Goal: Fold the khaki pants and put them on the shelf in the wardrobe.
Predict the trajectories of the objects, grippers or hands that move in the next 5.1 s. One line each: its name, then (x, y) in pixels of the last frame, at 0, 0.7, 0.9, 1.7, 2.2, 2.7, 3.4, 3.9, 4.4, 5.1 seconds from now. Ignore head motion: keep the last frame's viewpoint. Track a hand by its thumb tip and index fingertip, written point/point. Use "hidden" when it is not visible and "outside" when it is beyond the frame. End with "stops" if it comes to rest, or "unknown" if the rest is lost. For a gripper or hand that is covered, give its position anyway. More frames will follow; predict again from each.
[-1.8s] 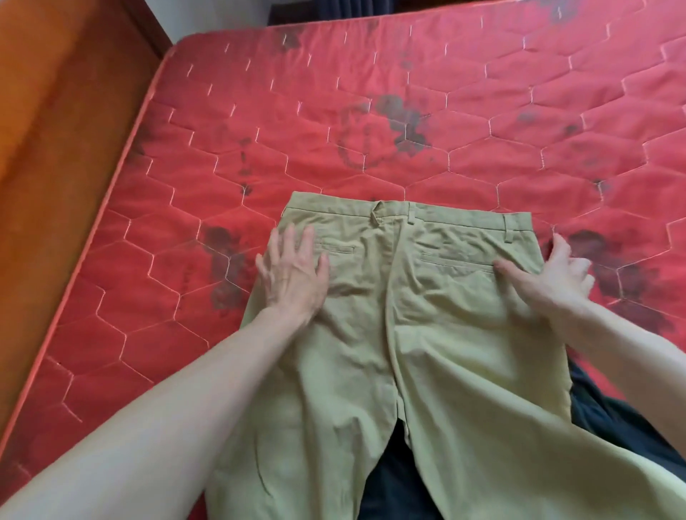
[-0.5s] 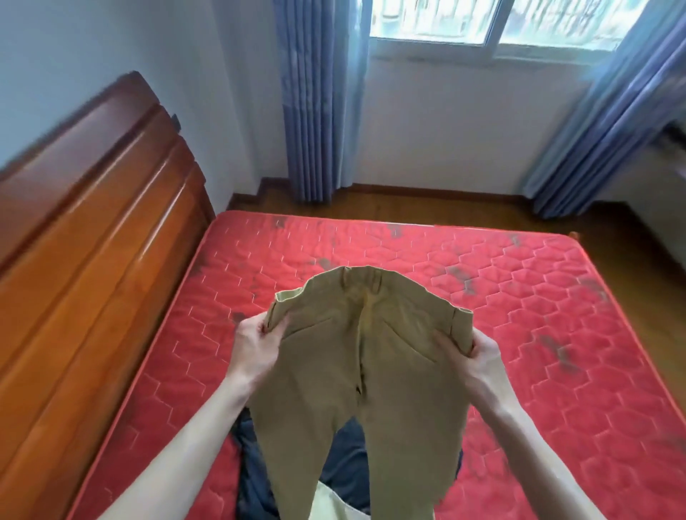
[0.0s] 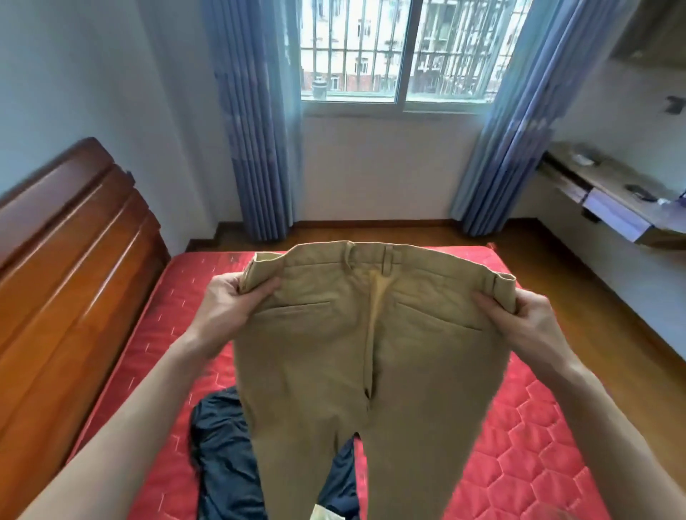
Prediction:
khaki pants: (370, 381) (617, 352) (656, 336) outside outside (641, 307) (637, 302) (623, 337) (547, 311) (497, 193)
left hand: (281, 283)/(280, 287) (536, 244)/(517, 255) (587, 216)/(550, 222) outside outside outside outside outside (601, 225)/(589, 213) (543, 120)/(547, 122)
right hand: (474, 297)/(478, 312) outside outside outside outside outside outside outside (665, 228)/(680, 211) (621, 130)/(619, 136)

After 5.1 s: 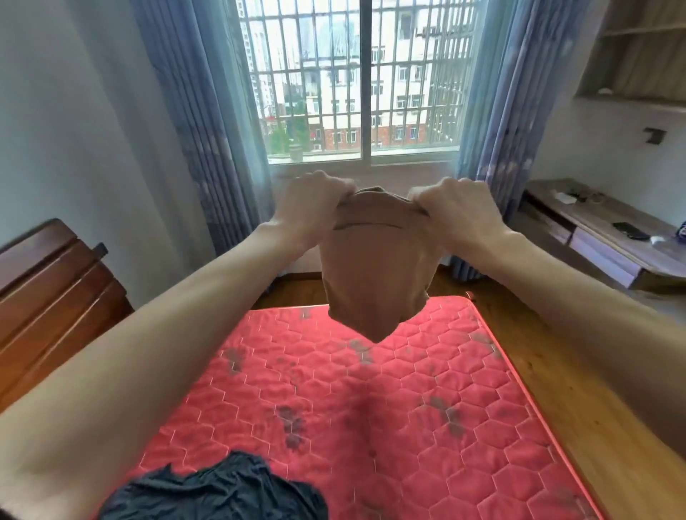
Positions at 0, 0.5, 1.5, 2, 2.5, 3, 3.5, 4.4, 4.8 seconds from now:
khaki pants: (377, 263) (378, 405) (385, 501) (390, 515) (387, 516) (387, 516) (387, 516) (387, 465) (391, 469)
left hand: (335, 203)/(344, 203) (338, 464)/(350, 458) outside outside outside outside (380, 519)/(374, 489) (382, 441)/(376, 419) (383, 440)/(378, 424)
right hand: (422, 208)/(425, 213) (409, 454)/(405, 454) outside outside outside outside (394, 501)/(404, 476) (396, 398)/(399, 398) (405, 402)/(408, 407)

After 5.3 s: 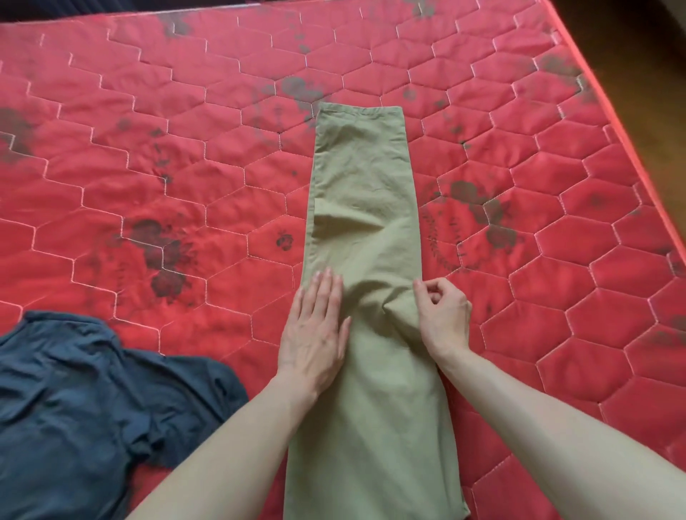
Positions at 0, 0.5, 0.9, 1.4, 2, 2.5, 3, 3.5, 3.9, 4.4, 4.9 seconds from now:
khaki pants: (371, 322) (367, 360) (368, 391) (378, 435) (386, 495) (386, 495) (386, 495) outside (386, 499) (383, 439) (379, 427)
left hand: (343, 316)/(333, 276) (313, 367)/(292, 366) (314, 419)/(300, 430) outside outside outside outside outside outside outside (316, 495)/outside
right hand: (418, 278)/(417, 297) (424, 360)/(432, 385) (439, 404)/(442, 422) (439, 483)/(462, 507) outside outside outside outside outside outside (445, 505)/outside

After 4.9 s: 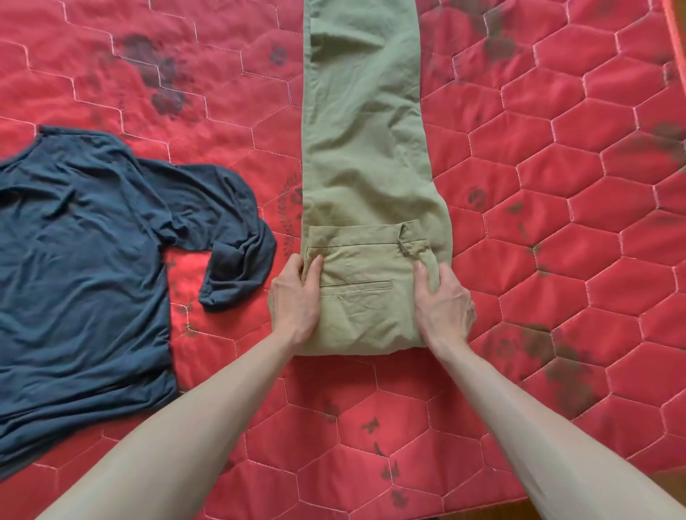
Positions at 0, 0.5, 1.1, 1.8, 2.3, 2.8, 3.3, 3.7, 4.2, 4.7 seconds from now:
khaki pants: (370, 198) (370, 184) (370, 184) (370, 184) (370, 198) (373, 199) (368, 178) (363, 175) (364, 170) (363, 168)
left hand: (317, 258)/(303, 281) (377, 304)/(367, 262) (374, 305)/(365, 255) (335, 345)/(354, 298) (344, 369)/(365, 316) (338, 300)/(348, 304) (293, 219)/(325, 225) (321, 240)/(314, 231) (323, 237)/(300, 231) (354, 244)/(345, 203)
right hand: (423, 264)/(432, 284) (388, 276)/(393, 241) (388, 275)/(409, 238) (398, 349)/(404, 286) (435, 369)/(425, 320) (443, 321)/(445, 300) (438, 221)/(438, 214) (415, 197)/(422, 207) (393, 230)/(407, 192) (385, 240)/(404, 197)

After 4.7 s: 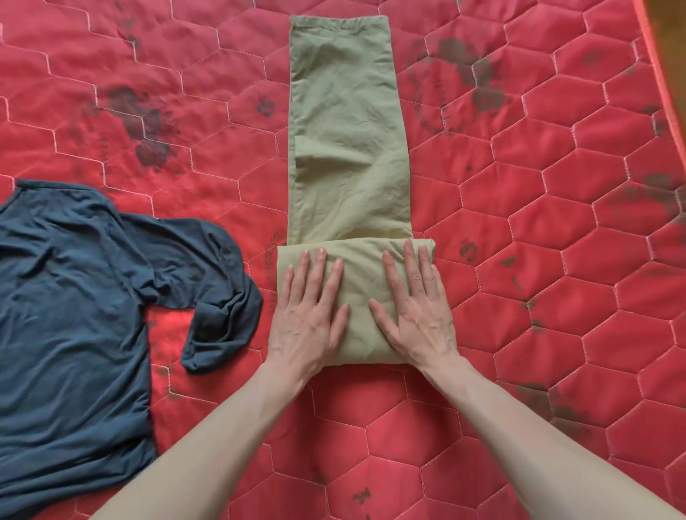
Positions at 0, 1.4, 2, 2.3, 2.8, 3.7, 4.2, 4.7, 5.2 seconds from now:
khaki pants: (352, 225) (352, 256) (342, 283) (343, 252) (338, 227) (337, 223) (337, 223) (335, 231) (342, 318)
left hand: (343, 303)/(334, 260) (320, 375)/(342, 308) (283, 378)/(279, 355) (280, 257)/(268, 270) (278, 223)/(271, 212) (322, 259)/(305, 213) (316, 319)/(337, 260) (317, 302)/(345, 260) (301, 335)/(290, 305)
right hand: (375, 298)/(393, 254) (411, 388)/(389, 316) (432, 395)/(432, 350) (412, 288)/(424, 272) (398, 215)/(409, 229) (369, 232)/(403, 198) (355, 266)/(379, 225) (400, 307)/(386, 264) (401, 354)/(422, 306)

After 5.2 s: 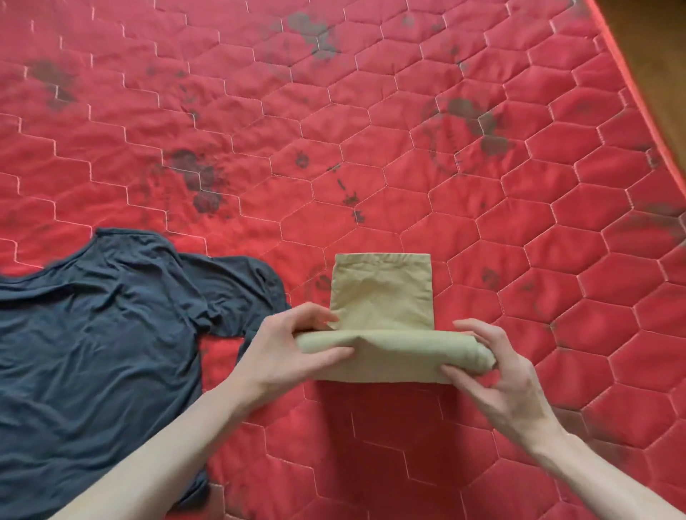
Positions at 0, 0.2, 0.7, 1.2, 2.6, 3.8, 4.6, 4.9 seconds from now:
khaki pants: (386, 338) (384, 315) (385, 290) (382, 290) (381, 307) hidden hidden hidden
left hand: (350, 354)/(339, 328) (333, 293)/(327, 291) (341, 257)/(320, 249) (373, 275)/(352, 239) (345, 303)/(341, 299) unknown
right hand: (440, 369)/(456, 326) (443, 312)/(464, 284) (434, 246)/(451, 243) (396, 283)/(422, 249) (425, 281)/(422, 276) unknown

